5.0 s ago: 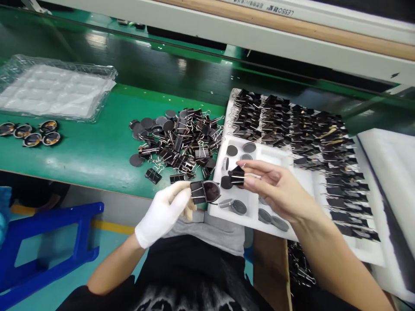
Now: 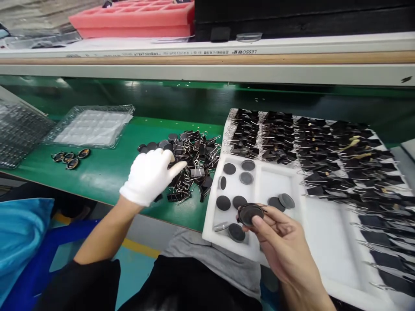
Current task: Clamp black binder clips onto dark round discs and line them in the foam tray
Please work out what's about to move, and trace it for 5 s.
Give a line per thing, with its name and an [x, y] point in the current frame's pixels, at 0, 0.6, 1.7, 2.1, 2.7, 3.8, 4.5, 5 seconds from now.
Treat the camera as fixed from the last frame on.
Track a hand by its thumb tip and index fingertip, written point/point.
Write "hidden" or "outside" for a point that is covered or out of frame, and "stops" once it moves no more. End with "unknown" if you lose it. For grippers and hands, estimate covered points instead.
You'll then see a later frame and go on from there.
round black and gold case: [250, 216] [242, 216] [252, 218] [261, 219] [263, 214] [253, 216] [248, 226] [273, 213]
dark round disc: [251, 214] [242, 213] [253, 215] [261, 216] [263, 211] [253, 213] [248, 224] [273, 212]
black binder clip: hidden [235, 200] [234, 217] [245, 216] [253, 223] [250, 225] [264, 230] [291, 215]
black binder clip: hidden hidden hidden hidden hidden [227, 205] [228, 222] [256, 208]
left hand: [183, 164]/[170, 166] [223, 210]/[209, 212] [220, 223]/[200, 222] [211, 205]/[202, 199] [190, 154]/[184, 162] [210, 205]/[197, 208] [217, 233]/[197, 218] [252, 209]/[239, 216]
right hand: [251, 215]/[249, 208] [242, 217]/[242, 204] [250, 218]/[247, 208] [257, 214]/[254, 203] [264, 210]/[257, 204] [246, 215]/[244, 203] [241, 230]/[240, 219] [300, 226]/[329, 206]

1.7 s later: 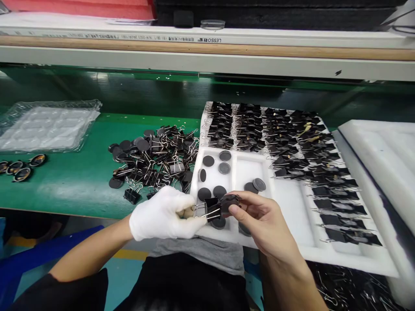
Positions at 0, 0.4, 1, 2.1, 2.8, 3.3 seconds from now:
round black and gold case: [229, 206] [236, 205] [237, 200] [229, 204] [225, 214] [246, 198]
dark round disc: [229, 203] [236, 202] [237, 197] [229, 201] [225, 211] [246, 197]
black binder clip: [213, 207] [222, 205] [229, 210] [226, 213] [239, 215] [260, 197]
black binder clip: hidden hidden hidden [205, 197] [207, 213] [231, 196]
left hand: [200, 216]/[180, 219] [191, 200]/[182, 195] [165, 150]/[160, 159] [188, 200]/[176, 205] [196, 226]/[176, 215] [228, 197]/[217, 206]
right hand: [226, 206]/[224, 197] [232, 201]/[230, 191] [237, 196]/[233, 192] [223, 204]/[221, 193] [219, 219]/[218, 209] [268, 205]/[288, 184]

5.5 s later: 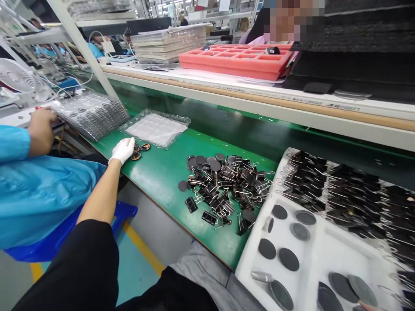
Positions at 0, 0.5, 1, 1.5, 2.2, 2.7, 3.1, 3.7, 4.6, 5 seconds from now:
round black and gold case: hidden [176, 154] [183, 149] [279, 249] [300, 282] [309, 278] [325, 275] [319, 284] [302, 295] [295, 282]
dark round disc: hidden hidden hidden [297, 267] [303, 279] [311, 276] [329, 273] [322, 283] [304, 297] [296, 284]
black binder clip: hidden hidden hidden hidden hidden [246, 184] [267, 183] [318, 258] [293, 258] [284, 252]
left hand: [134, 139]/[135, 142] [171, 156]/[166, 148] [186, 153]/[179, 149] [282, 258]/[279, 238] [276, 234]/[273, 221] [259, 186]/[251, 187] [270, 179]/[263, 189] [297, 246]/[287, 227] [289, 200]/[294, 213] [259, 191]/[276, 192]

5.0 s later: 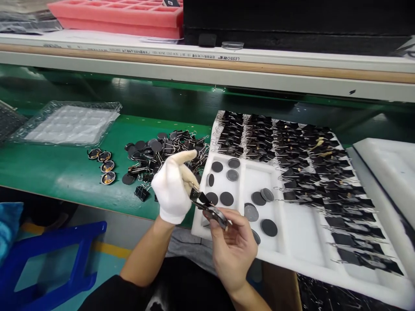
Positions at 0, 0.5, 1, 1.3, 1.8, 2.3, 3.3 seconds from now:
round black and gold case: [218, 218] [226, 220] [228, 212] [207, 214] [208, 218] [213, 214] hidden
dark round disc: [217, 219] [226, 221] [228, 211] [207, 214] [207, 218] [212, 215] hidden
black binder clip: [202, 200] [213, 212] [221, 222] [201, 217] hidden hidden hidden
black binder clip: hidden hidden hidden [210, 195] [212, 199] [207, 202] [234, 227]
left hand: [170, 158]/[193, 154] [159, 162]/[186, 156] [194, 159]/[185, 164] [204, 180]/[209, 180] [206, 166]/[211, 185] [206, 155]/[204, 188] unknown
right hand: [214, 217]/[220, 214] [223, 219]/[229, 214] [227, 210]/[219, 203] [204, 215]/[201, 201] [201, 219]/[200, 203] [208, 217]/[207, 198] [239, 270]/[222, 254]

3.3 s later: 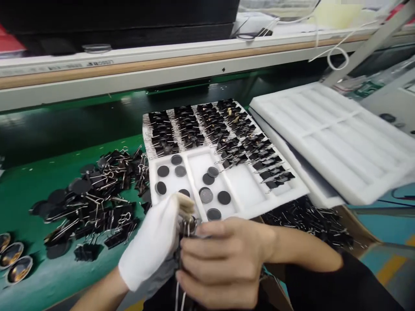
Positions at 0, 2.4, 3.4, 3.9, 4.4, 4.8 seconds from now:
black binder clip: [185, 232] [238, 167] hidden hidden hidden hidden
dark round disc: hidden hidden [211, 197] [209, 194] [207, 191] [164, 230]
right hand: [196, 275]/[182, 268] [243, 170]/[242, 168] unknown

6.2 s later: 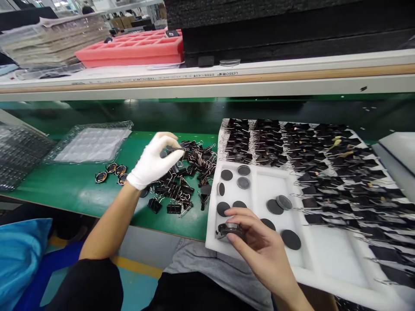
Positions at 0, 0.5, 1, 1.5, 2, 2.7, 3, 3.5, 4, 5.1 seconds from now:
round black and gold case: [230, 230] [227, 237] [239, 232] [247, 228] [248, 223] [243, 235] [224, 228] [231, 226] [239, 224] [218, 208]
dark round disc: [231, 227] [228, 239] [239, 233] [248, 225] [248, 222] [244, 234] [224, 229] [231, 227] [238, 225] [218, 209]
black binder clip: [166, 153] [196, 181] [233, 216] [229, 216] [231, 223] [258, 224] [240, 226] [228, 236] [262, 238] [234, 219]
black binder clip: hidden hidden hidden hidden hidden hidden [209, 187] [226, 210] [214, 203] [205, 199]
left hand: [182, 153]/[180, 152] [236, 215]/[225, 201] [225, 230]/[205, 218] [216, 222]/[194, 218] [211, 206]/[196, 203] [198, 170]/[192, 176] [207, 176]/[198, 180] [213, 205]/[226, 186] [191, 159]/[214, 192] [177, 162]/[202, 190]
right hand: [230, 232]/[228, 226] [223, 242]/[221, 233] [235, 234]/[234, 227] [245, 228]/[242, 215] [243, 227]/[242, 210] [243, 234]/[246, 219] [223, 232]/[227, 220] [216, 237]/[220, 220] [232, 227]/[247, 224] [213, 210]/[227, 217]

